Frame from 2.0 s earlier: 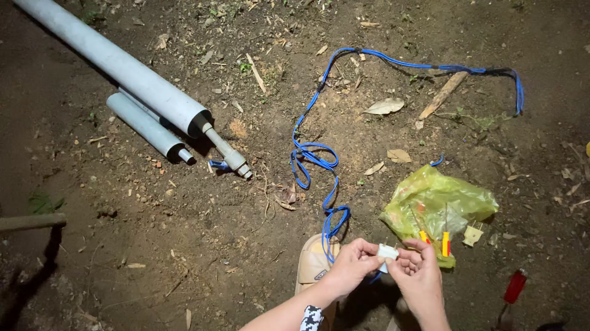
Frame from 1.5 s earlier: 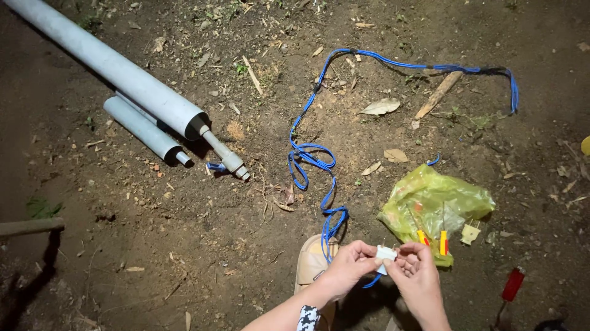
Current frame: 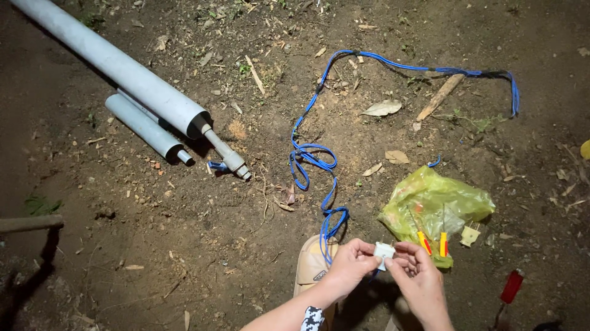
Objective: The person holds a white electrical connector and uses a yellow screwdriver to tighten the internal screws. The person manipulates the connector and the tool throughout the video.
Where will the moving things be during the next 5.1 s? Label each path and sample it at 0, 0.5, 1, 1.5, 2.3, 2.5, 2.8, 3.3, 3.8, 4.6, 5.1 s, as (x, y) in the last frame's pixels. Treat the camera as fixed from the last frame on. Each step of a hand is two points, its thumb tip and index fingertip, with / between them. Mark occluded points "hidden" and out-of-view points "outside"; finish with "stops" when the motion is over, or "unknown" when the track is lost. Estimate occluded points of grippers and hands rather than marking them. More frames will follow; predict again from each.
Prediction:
right hand: (387, 262)/(396, 246) (387, 260)/(395, 248) (389, 260)/(394, 247) (389, 261)/(395, 249) (389, 258)/(395, 249) (392, 259)/(396, 243) (384, 261)/(386, 252) (383, 260)/(384, 251) (383, 260)/(385, 249) (384, 263)/(381, 248) (391, 261)/(393, 250)

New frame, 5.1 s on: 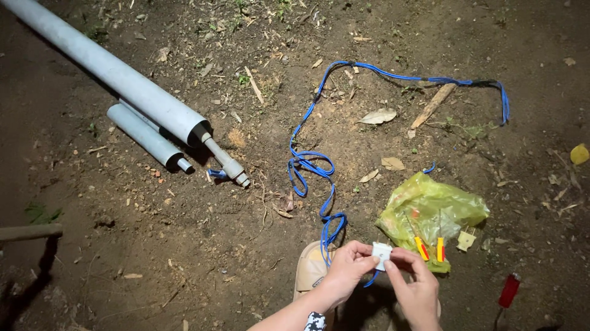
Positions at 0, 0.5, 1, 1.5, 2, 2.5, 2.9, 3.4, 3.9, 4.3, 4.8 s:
white electrical plug on blue cord: (382, 254) (386, 257) (386, 256) (386, 256) (382, 254) (382, 253) (380, 252) (380, 251) (378, 248) (393, 255) (383, 240)
left hand: (378, 259)/(374, 252) (384, 265)/(377, 253) (382, 266)/(378, 253) (379, 265)/(377, 253) (378, 261)/(373, 251) (380, 260)/(373, 251) (377, 258)/(371, 250) (378, 258)/(372, 251) (375, 256)/(371, 247) (382, 262)/(387, 255) (378, 247)/(374, 238)
right hand: (389, 265)/(391, 254) (388, 264)/(399, 251) (386, 266)/(397, 252) (387, 265)/(397, 251) (387, 264)/(394, 246) (388, 262)/(394, 251) (385, 264)/(392, 257) (384, 261)/(393, 254) (391, 259)/(401, 252) (420, 233)/(371, 226) (400, 248)/(391, 239)

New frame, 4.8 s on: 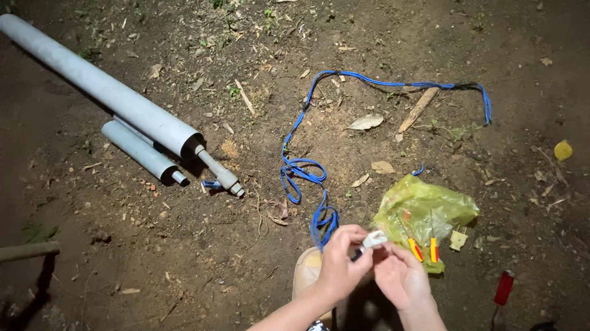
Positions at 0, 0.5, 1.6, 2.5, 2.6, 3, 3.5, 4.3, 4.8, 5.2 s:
white electrical plug on blue cord: (373, 241) (379, 251) (383, 261) (355, 264) (359, 266) (367, 273) (369, 277) (366, 279) (346, 292) (331, 311)
left hand: (369, 248)/(364, 239) (375, 257)/(372, 246) (378, 266)/(374, 258) (352, 269)/(350, 259) (356, 271)/(354, 260) (361, 275)/(363, 263) (362, 280)/(364, 271) (359, 283)/(373, 268) (337, 295)/(353, 289) (327, 316)/(340, 312)
right hand: (393, 248)/(384, 240) (408, 252)/(400, 236) (397, 256)/(389, 245) (421, 253)/(412, 238) (411, 257)/(399, 243) (380, 272)/(371, 264) (380, 282)/(377, 269) (386, 276)/(384, 269) (383, 273)/(380, 277) (371, 316)/(364, 303)

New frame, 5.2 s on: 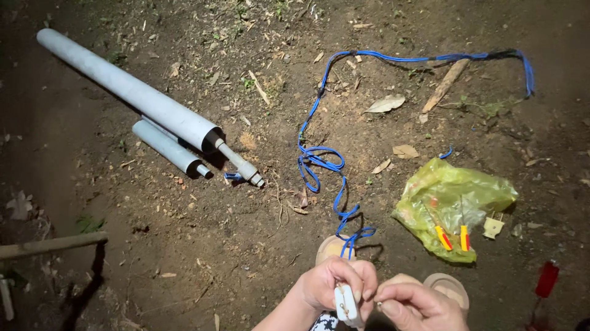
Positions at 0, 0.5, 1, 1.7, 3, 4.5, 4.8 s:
white electrical plug on blue cord: (346, 303) (348, 308) (368, 296) (396, 269) (418, 257) stops
left hand: (340, 308)/(355, 303) (352, 314)/(355, 307) (363, 298)/(372, 284) (387, 277)/(385, 260) (408, 266)/(402, 252) (409, 262)/(403, 252) (412, 267)/(405, 255)
right hand: (388, 309)/(380, 295) (368, 312)/(371, 302) (378, 294)/(380, 283) (417, 269)/(422, 246) (434, 254)/(439, 242) (429, 258)/(437, 242) (429, 263)/(440, 243)

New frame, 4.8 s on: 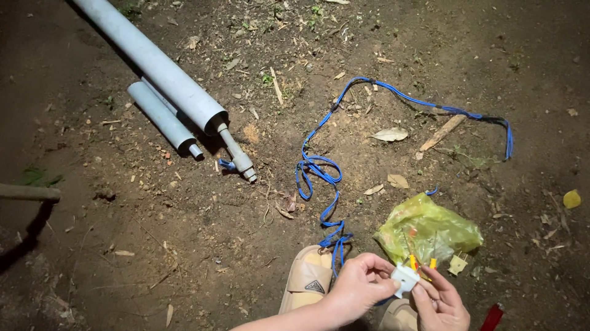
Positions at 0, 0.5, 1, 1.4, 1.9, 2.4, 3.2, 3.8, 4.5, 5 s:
white electrical plug on blue cord: (404, 279) (400, 270) (396, 268) (394, 263) (390, 264) stops
left hand: (398, 285)/(392, 273) (395, 278)/(392, 267) (392, 275)/(387, 254) (389, 270)/(389, 255) (391, 269)/(394, 258) stops
right hand: (413, 284)/(425, 268) (403, 280)/(421, 266) (401, 276)/(412, 260) (398, 272)/(411, 258) (397, 270)/(405, 262) (412, 275)/(410, 255) (429, 272)/(426, 259) (432, 272)/(430, 261) (422, 273)/(426, 255) (413, 278)/(427, 261)

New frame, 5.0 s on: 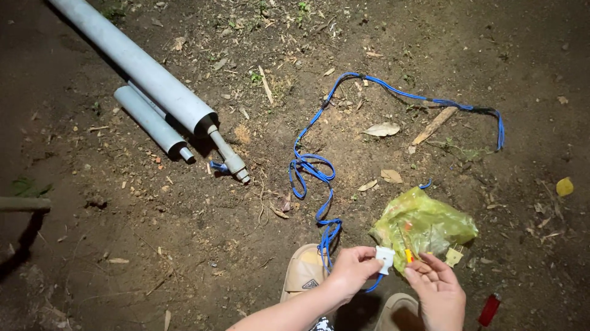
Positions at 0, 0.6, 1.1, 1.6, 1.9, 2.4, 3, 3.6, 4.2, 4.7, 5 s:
white electrical plug on blue cord: (384, 258) (391, 260) (391, 262) (392, 263) (390, 264) (388, 262) (385, 260) (385, 260) (370, 254) (374, 255) (370, 247)
left hand: (383, 264)/(387, 256) (388, 266)/(387, 258) (391, 268)/(390, 261) (390, 270)/(392, 262) (388, 270)/(393, 263) (386, 267)/(389, 262) (384, 266)/(388, 260) (382, 265)/(385, 260) (368, 259)/(373, 253) (371, 260)/(373, 256) (367, 253)/(366, 256)
right hand: (409, 272)/(423, 255) (393, 269)/(404, 255) (395, 269)/(411, 254) (398, 268)/(408, 255) (397, 269)/(406, 258) (393, 272)/(401, 261) (395, 276)/(392, 260) (401, 281)/(393, 264) (448, 275)/(454, 275) (423, 261)/(429, 262) (435, 263)/(442, 263)

